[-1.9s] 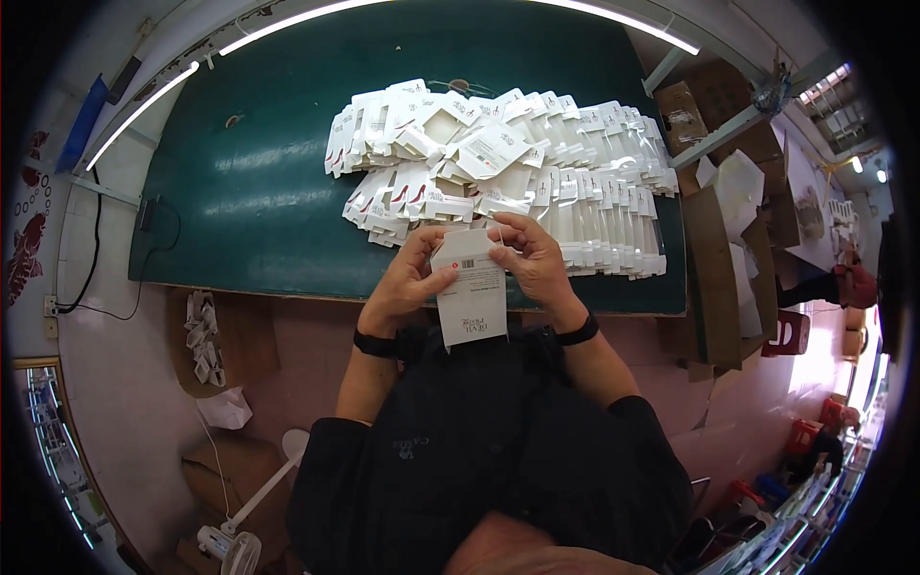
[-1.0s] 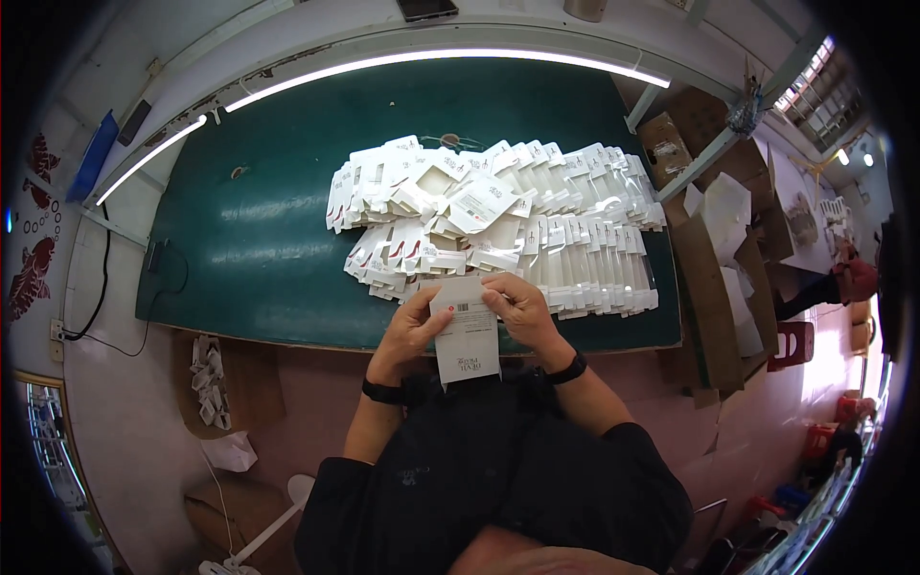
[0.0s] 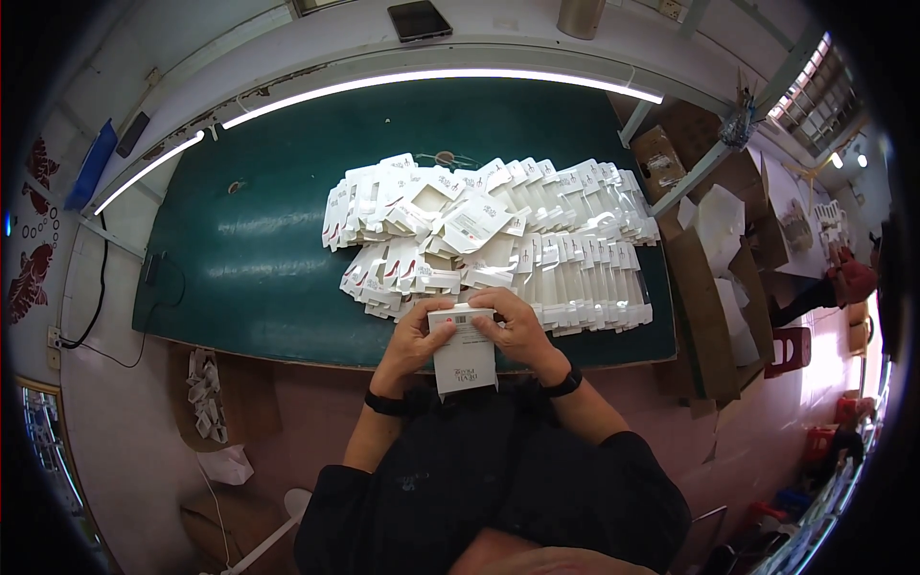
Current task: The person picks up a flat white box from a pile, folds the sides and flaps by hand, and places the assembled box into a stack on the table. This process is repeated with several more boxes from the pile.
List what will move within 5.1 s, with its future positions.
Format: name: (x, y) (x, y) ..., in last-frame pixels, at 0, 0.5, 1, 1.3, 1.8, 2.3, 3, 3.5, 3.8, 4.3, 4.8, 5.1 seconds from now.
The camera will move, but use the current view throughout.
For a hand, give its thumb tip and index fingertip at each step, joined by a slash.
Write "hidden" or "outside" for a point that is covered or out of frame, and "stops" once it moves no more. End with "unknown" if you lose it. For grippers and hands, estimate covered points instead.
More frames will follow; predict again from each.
white printed carton: (463, 349) (462, 357) (455, 346) (456, 341) (442, 339) (407, 342) (372, 363) (326, 345) (278, 322) (283, 316) (285, 288) (256, 266)
left hand: (451, 327)/(450, 306) (454, 332)/(450, 317) (450, 330)/(441, 302) (454, 324)/(440, 300) (433, 319)/(420, 301) (390, 324)/(384, 309) (343, 347)/(339, 340) (294, 328)/(300, 321) (254, 312)/(261, 305) (267, 339)/(254, 288) (272, 325)/(262, 278) (262, 294)/(238, 271)
right hand: (475, 320)/(475, 305) (475, 325)/(475, 312) (468, 335)/(473, 287) (467, 334)/(475, 284) (451, 342)/(448, 305) (417, 339)/(413, 312) (397, 360)/(385, 333) (354, 338)/(352, 315) (299, 323)/(306, 301) (300, 308)/(308, 295) (310, 284)/(321, 266) (322, 292)/(332, 283)

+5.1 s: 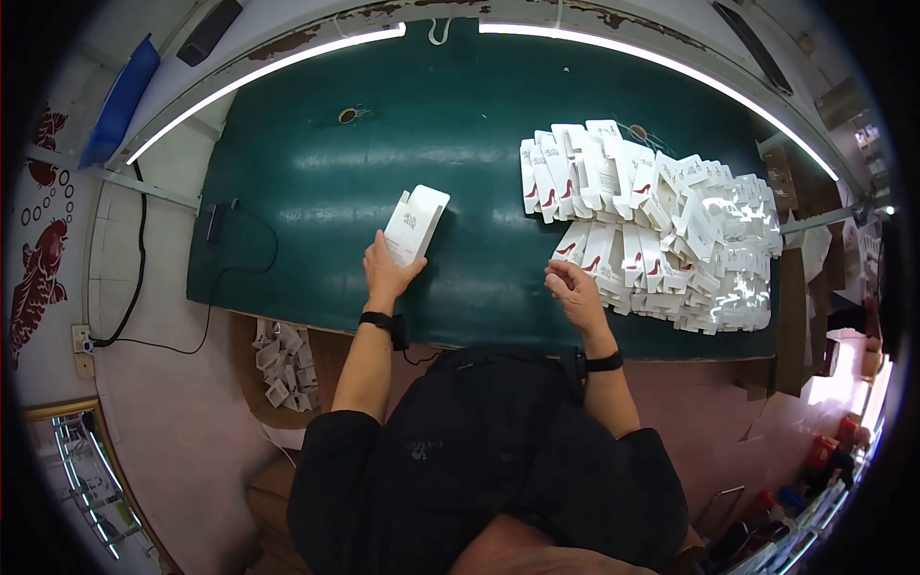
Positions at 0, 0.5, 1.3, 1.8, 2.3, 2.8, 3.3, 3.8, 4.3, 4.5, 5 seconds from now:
white printed carton: (414, 226) (385, 180) (387, 188) stops
white printed carton: (697, 224) (697, 224) (697, 224) (697, 224) (697, 224) (697, 224) (693, 224) (694, 231) (522, 219) (488, 216) (474, 219)
left hand: (421, 262)/(378, 230) (396, 206)/(357, 188) (391, 235)/(373, 225) (420, 254)/(414, 247) (430, 262)/(428, 257) (433, 259)/(432, 254) (431, 265)/(430, 262) (434, 265)/(433, 261) (488, 228)/(493, 216) (477, 225)/(474, 210) (471, 241)/(471, 219)
right hand: (548, 277)/(549, 262) (546, 277)/(548, 264) (563, 235)/(564, 232) (543, 222)/(540, 225) (546, 225)/(541, 231) (654, 229)/(670, 218) (692, 248)/(709, 257) (695, 253)/(701, 252) (582, 248)/(584, 230) (537, 262)/(537, 239) (509, 269)/(525, 223)

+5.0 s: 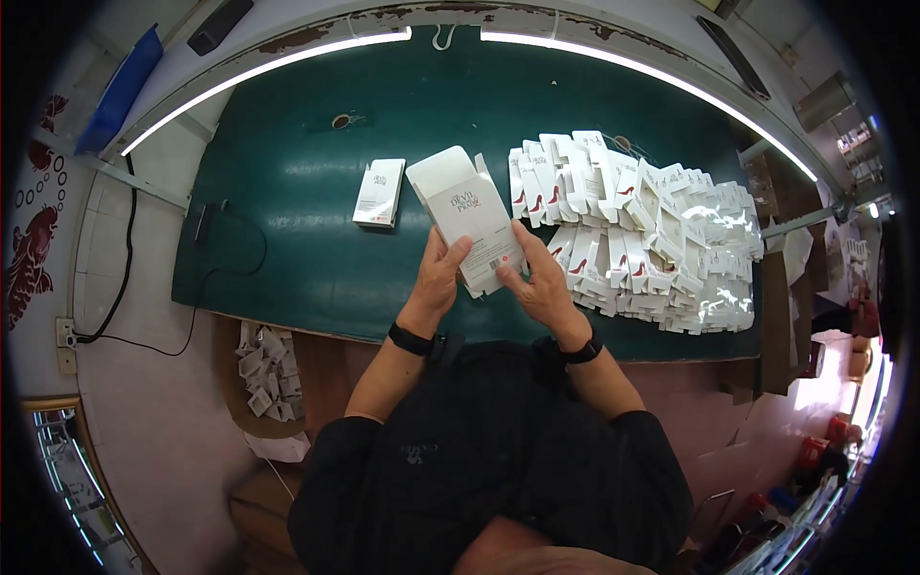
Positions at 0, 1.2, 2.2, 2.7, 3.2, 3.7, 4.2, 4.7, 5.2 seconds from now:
white printed carton: (469, 218) (492, 247) (472, 218) (492, 224) (490, 265) (512, 275) (507, 288) (509, 294) (514, 295)
left hand: (466, 239)/(465, 219) (466, 237)/(497, 235) (454, 236)/(484, 222) (470, 266)/(485, 259) (466, 256)/(469, 227) (484, 253)/(472, 217) (485, 272)/(475, 234) (490, 280)/(489, 235) (498, 287)/(500, 244)
right hand: (503, 267)/(518, 222) (507, 265)/(515, 214) (480, 260)/(490, 233) (507, 245)/(514, 224) (509, 267)/(507, 227) (529, 254)/(525, 223) (519, 268)/(524, 227) (523, 267)/(525, 231) (527, 269)/(536, 243)

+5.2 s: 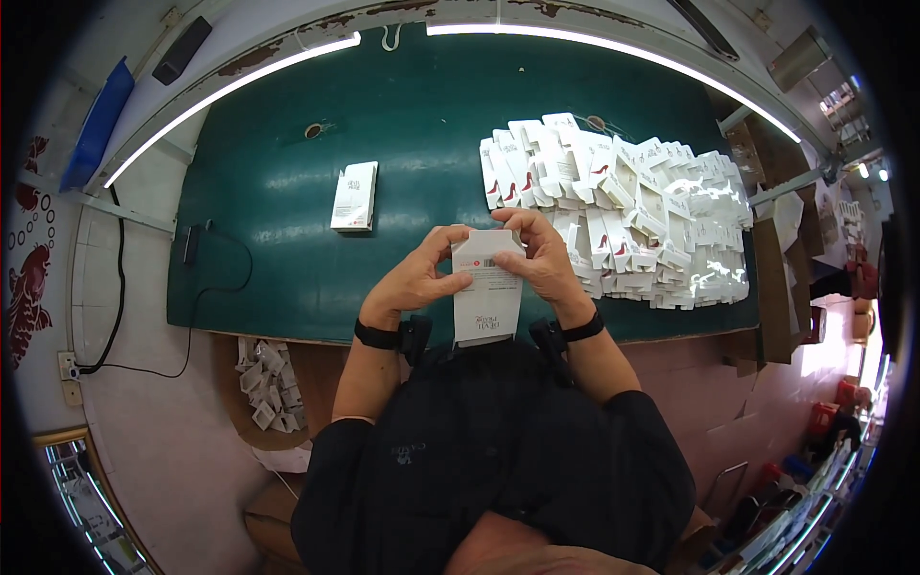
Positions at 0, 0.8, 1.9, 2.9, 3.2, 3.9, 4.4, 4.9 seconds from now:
white printed carton: (486, 286) (483, 286) (472, 295) (469, 280) (468, 283) (470, 292) (466, 284) (390, 215)
left hand: (470, 280)/(470, 236) (468, 281)/(448, 240) (456, 281)/(462, 251) (455, 260)/(458, 238) (455, 257)/(452, 229) (463, 276)/(460, 251) (455, 269)/(451, 239) (364, 242)/(363, 232)
right hand: (498, 258)/(505, 231) (510, 243)/(513, 226) (491, 265)/(486, 240) (487, 258)/(483, 232) (484, 262)/(482, 235) (486, 270)/(488, 250) (484, 265)/(485, 238) (496, 262)/(497, 238)

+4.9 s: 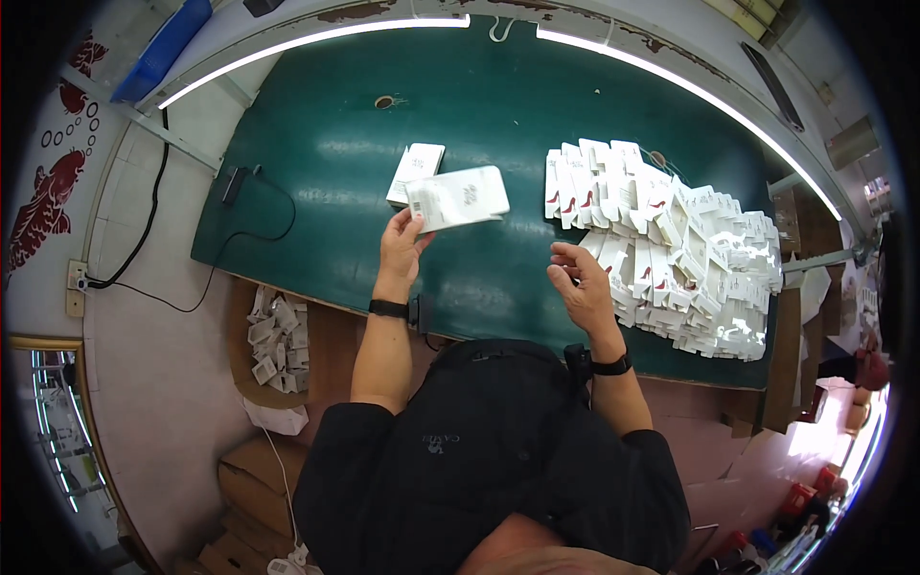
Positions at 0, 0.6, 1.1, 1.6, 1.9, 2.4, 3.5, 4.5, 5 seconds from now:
white printed carton: (457, 198) (417, 173) (413, 166) stops
white printed carton: (671, 216) (671, 216) (671, 216) (671, 216) (674, 210) (678, 207) (624, 217) (547, 260) (553, 276)
left hand: (421, 219)/(420, 210) (411, 198)/(415, 207) (405, 211)/(414, 220) (428, 237)/(434, 241) (429, 239)/(435, 242) (434, 241)/(440, 243) (523, 238)/(517, 200) (525, 242)/(512, 202) (527, 268)/(525, 224)
right hand: (552, 267)/(556, 246) (549, 289)/(553, 271) (631, 264)/(643, 253) (664, 242)/(677, 226) (663, 239)/(670, 223) (669, 232)/(675, 219) (650, 245)/(649, 243) unknown

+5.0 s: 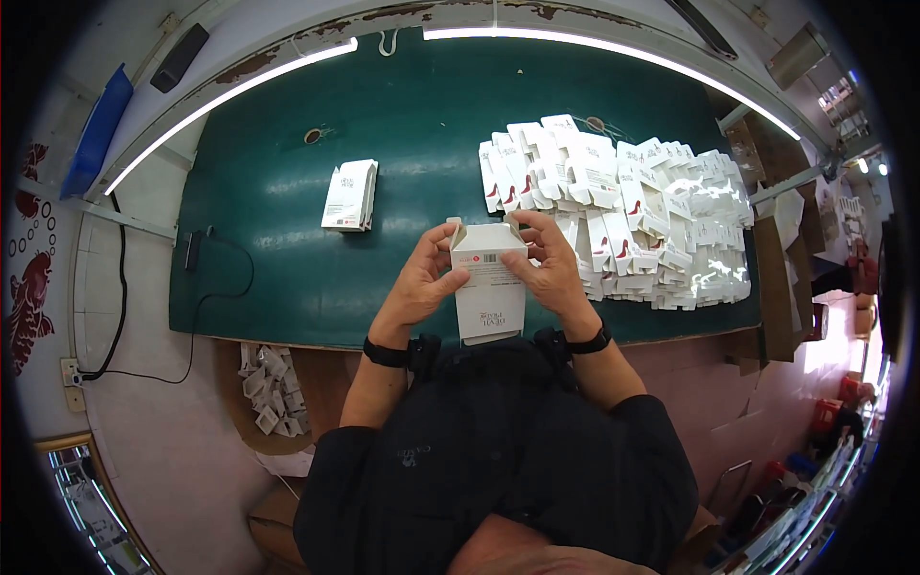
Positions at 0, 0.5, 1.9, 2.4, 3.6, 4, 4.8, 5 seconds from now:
white printed carton: (487, 280) (485, 286) (485, 301) (484, 305) (483, 302) (484, 304) (475, 285) (471, 287)
left hand: (467, 275)/(459, 230) (467, 286)/(458, 253) (467, 291)/(459, 244) (465, 294)/(469, 259) (472, 282)/(470, 257) (472, 284)/(469, 263) (457, 268)/(450, 242) (445, 262)/(442, 236)
right hand: (505, 256)/(513, 217) (508, 256)/(513, 234) (506, 265)/(510, 234) (504, 267)/(508, 235) (499, 275)/(497, 255) (498, 275)/(497, 260) (490, 284)/(494, 235) (493, 283)/(495, 240)

